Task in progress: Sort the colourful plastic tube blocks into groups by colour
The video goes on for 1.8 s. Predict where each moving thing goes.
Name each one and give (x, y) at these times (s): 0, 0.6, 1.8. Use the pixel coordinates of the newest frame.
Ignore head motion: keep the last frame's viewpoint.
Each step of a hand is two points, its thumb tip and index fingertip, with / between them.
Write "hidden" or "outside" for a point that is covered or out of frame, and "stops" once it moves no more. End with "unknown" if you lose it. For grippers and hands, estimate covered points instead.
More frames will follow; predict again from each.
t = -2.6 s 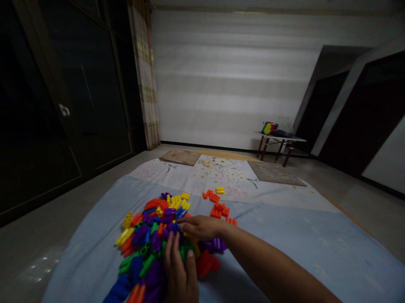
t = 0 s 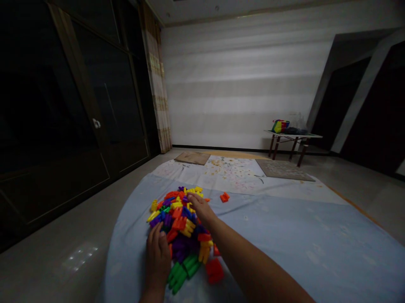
left hand: (162, 236)/(164, 223) (171, 234)/(168, 220) (167, 235)/(164, 222)

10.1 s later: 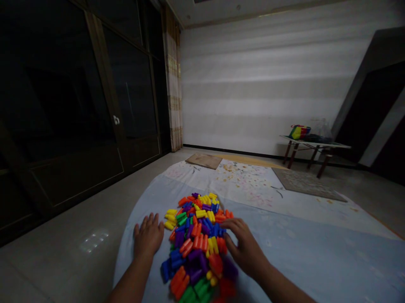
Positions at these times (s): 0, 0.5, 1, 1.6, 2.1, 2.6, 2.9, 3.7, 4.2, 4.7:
pile of colourful plastic tube blocks: (197, 242) (202, 229) (211, 248) (230, 249) (251, 250) (264, 255) (261, 240) (257, 230) (264, 255) hidden
right hand: (227, 237)/(220, 232) (165, 220)/(168, 212) (199, 234)/(197, 224) (189, 260)/(187, 240) (226, 277)/(219, 255) outside (233, 292)/(230, 288) (197, 203)/(200, 198) (235, 217)/(239, 215) unknown

